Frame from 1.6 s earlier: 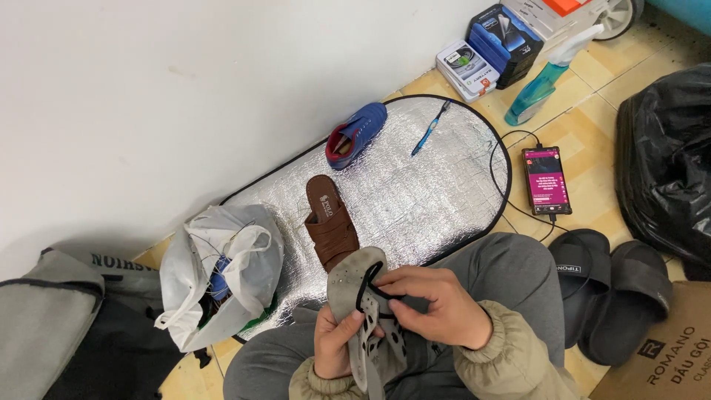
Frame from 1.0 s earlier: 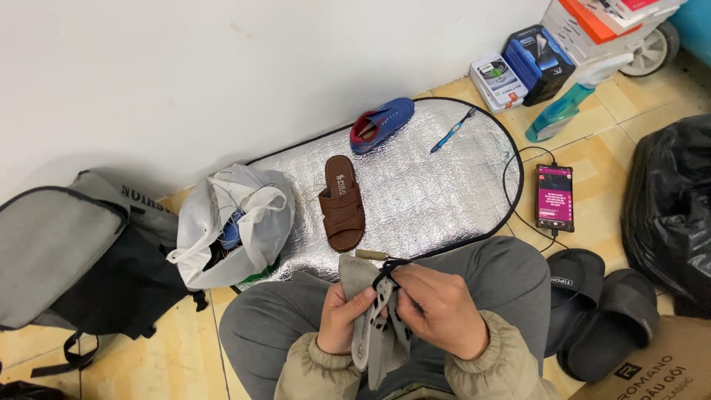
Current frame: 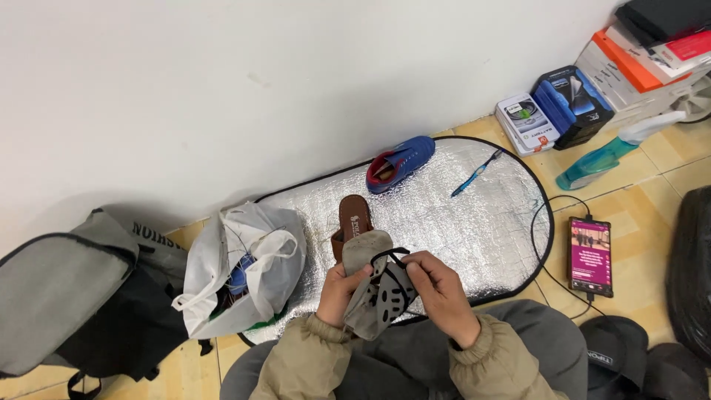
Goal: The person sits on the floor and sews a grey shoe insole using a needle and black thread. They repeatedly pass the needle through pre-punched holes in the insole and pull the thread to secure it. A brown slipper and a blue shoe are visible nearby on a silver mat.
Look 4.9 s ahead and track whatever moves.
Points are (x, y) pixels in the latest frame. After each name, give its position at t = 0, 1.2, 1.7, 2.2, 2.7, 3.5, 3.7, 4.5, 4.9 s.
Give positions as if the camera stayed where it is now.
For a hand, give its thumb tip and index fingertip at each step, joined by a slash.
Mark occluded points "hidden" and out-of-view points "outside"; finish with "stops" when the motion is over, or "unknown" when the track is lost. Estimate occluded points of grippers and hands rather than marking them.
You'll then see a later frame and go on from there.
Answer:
grey perforated insoles: (373, 283) (377, 242) (378, 254) (381, 261) (378, 259) (372, 256) (373, 246) (387, 251) (388, 261)
black lace thread: (389, 261) (395, 226) (392, 240) (394, 243) (391, 236) (383, 239) (388, 235) (406, 233) (412, 240)
left hand: (365, 271)/(372, 269) (375, 250)/(380, 251) (373, 255)/(378, 256) (375, 259)/(380, 259) (370, 250)/(379, 251) (361, 250)/(373, 245) (372, 255)/(378, 254) (386, 262)/(394, 262) (390, 265)/(393, 268)
right hand: (407, 273)/(399, 268) (400, 250)/(401, 239) (398, 260)/(398, 254) (399, 260)/(396, 257) (401, 249)/(396, 246) (414, 262)/(394, 249) (413, 253)/(394, 233) (412, 239)/(402, 232) (416, 241)/(414, 237)

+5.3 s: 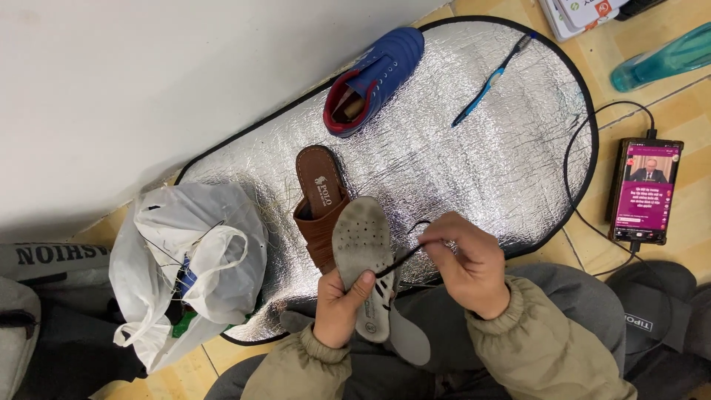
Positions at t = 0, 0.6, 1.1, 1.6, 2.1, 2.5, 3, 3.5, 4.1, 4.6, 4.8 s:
grey perforated insoles: (367, 270) (358, 264) (356, 264) (359, 262) (362, 271) (362, 278) (229, 296) (273, 305) (321, 313) (336, 303) (354, 316)
black lace thread: (404, 256) (397, 270) (380, 273) (383, 272) (377, 267) (436, 228) (385, 243) (448, 287) (535, 284) (479, 360) (413, 382)
left hand: (369, 278)/(376, 277) (366, 274)/(370, 277) (368, 278)/(372, 278) (365, 275)/(368, 275) (346, 268)/(358, 262) (346, 272)/(359, 263) (232, 318)/(215, 272) (272, 322)/(244, 274) (330, 330)/(326, 310) (349, 329)/(351, 296) (354, 323)/(354, 290)
right hand: (425, 244)/(422, 236) (402, 269)/(410, 270) (380, 272)/(379, 270) (389, 269)/(390, 273) (424, 283)/(402, 268) (523, 197)/(515, 176) (541, 212)/(527, 206) outside/(708, 287) outside outside outside

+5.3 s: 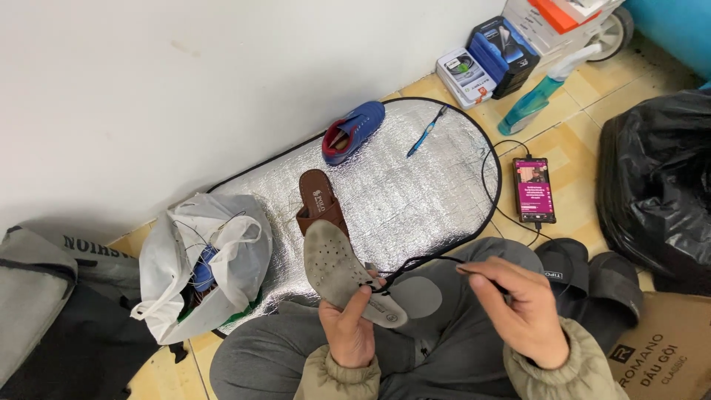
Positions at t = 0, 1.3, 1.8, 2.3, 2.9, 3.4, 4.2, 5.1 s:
grey perforated insoles: (347, 276) (344, 171) (352, 180) (361, 192) stops
black lace thread: (420, 262) (385, 161) (385, 190) (383, 204) (391, 206) (390, 201) (390, 209) (397, 202)
left hand: (366, 291)/(353, 265) (368, 186)/(367, 184) (369, 198)/(367, 192) (370, 203)/(372, 195) (378, 207)/(379, 199) stops
right hand: (473, 281)/(460, 271) (378, 167)/(383, 167) (384, 180)/(374, 181) (386, 199)/(384, 197) (391, 196)/(390, 194) (392, 196)/(390, 190) (390, 201)/(387, 192) (393, 196)/(393, 191)

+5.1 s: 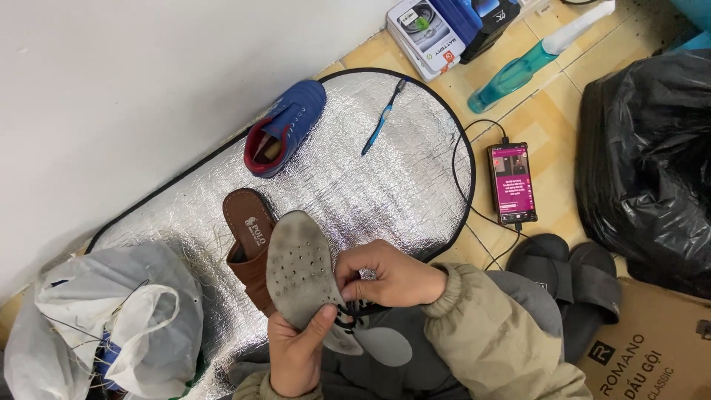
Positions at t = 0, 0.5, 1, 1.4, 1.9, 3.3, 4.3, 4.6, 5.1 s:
grey perforated insoles: (308, 283) (311, 287) (309, 286) (312, 286) (309, 285) (332, 295) (268, 293) (114, 325) (129, 327)
black lace thread: (354, 309) (353, 314) (349, 304) (347, 301) (344, 290) (359, 254) (332, 245) (266, 256) (350, 244)
left hand: (329, 314)/(329, 298) (331, 318)/(330, 299) (329, 316)/(328, 298) (331, 317)/(330, 302) (332, 315)/(331, 298) (349, 320)/(346, 307) (270, 314)/(262, 292) (84, 357)/(84, 336) (104, 339)/(106, 317)
right hand: (347, 297)/(347, 292) (350, 270)/(346, 270) (349, 279)/(345, 275) (350, 272)/(343, 271) (350, 264)/(343, 262) (355, 238)/(349, 237) (357, 230)/(350, 226) (405, 203)/(398, 199) (584, 184)/(590, 183)

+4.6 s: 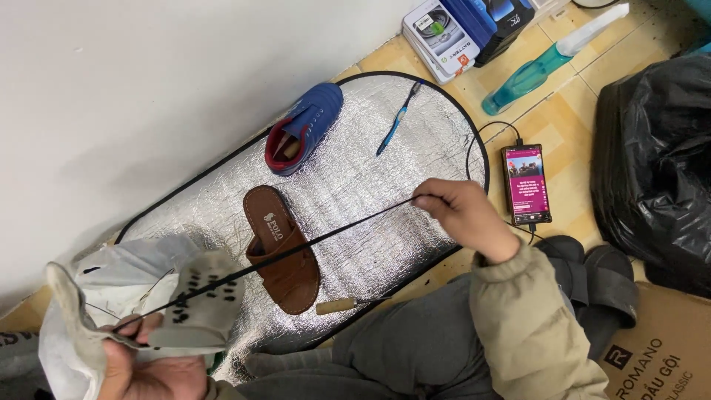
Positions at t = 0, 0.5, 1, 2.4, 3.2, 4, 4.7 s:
grey perforated insoles: (139, 317) (153, 320) (173, 310) (318, 292) (321, 291) (307, 283) (306, 277)
black lace thread: (283, 254) (367, 243) (388, 213) (345, 304) (346, 300) (346, 274) (345, 292)
left hand: (111, 347)/(112, 327) (130, 330)/(132, 310) (180, 318)/(161, 295) (332, 302)/(334, 290) (330, 300)/(334, 287) (323, 296)/(326, 299) (325, 297)/(327, 299)
right hand: (420, 205)/(412, 201) (600, 188)/(607, 186) (629, 160)/(603, 150) (349, 292)/(343, 293) (352, 294)/(338, 280) (346, 301)/(342, 303) (350, 290)/(342, 289)

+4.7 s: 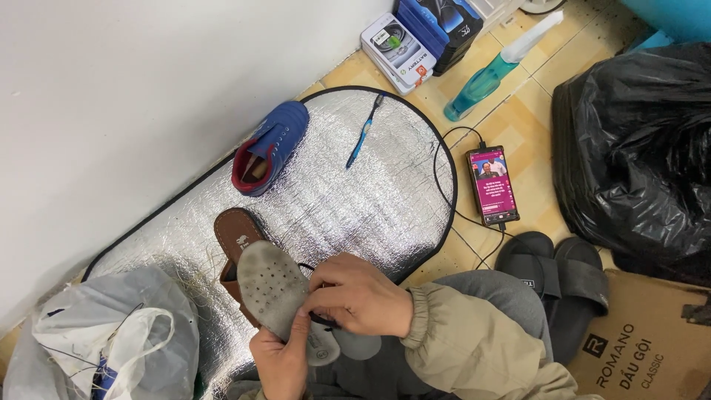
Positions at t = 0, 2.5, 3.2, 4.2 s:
grey perforated insoles: (282, 298) (278, 294) (270, 301) (309, 307)
black lace thread: (315, 311) hidden (328, 313) (336, 325)
left hand: (303, 317)/(306, 318) (292, 306)/(302, 301) (299, 326)/(303, 319) (316, 327)/(328, 314)

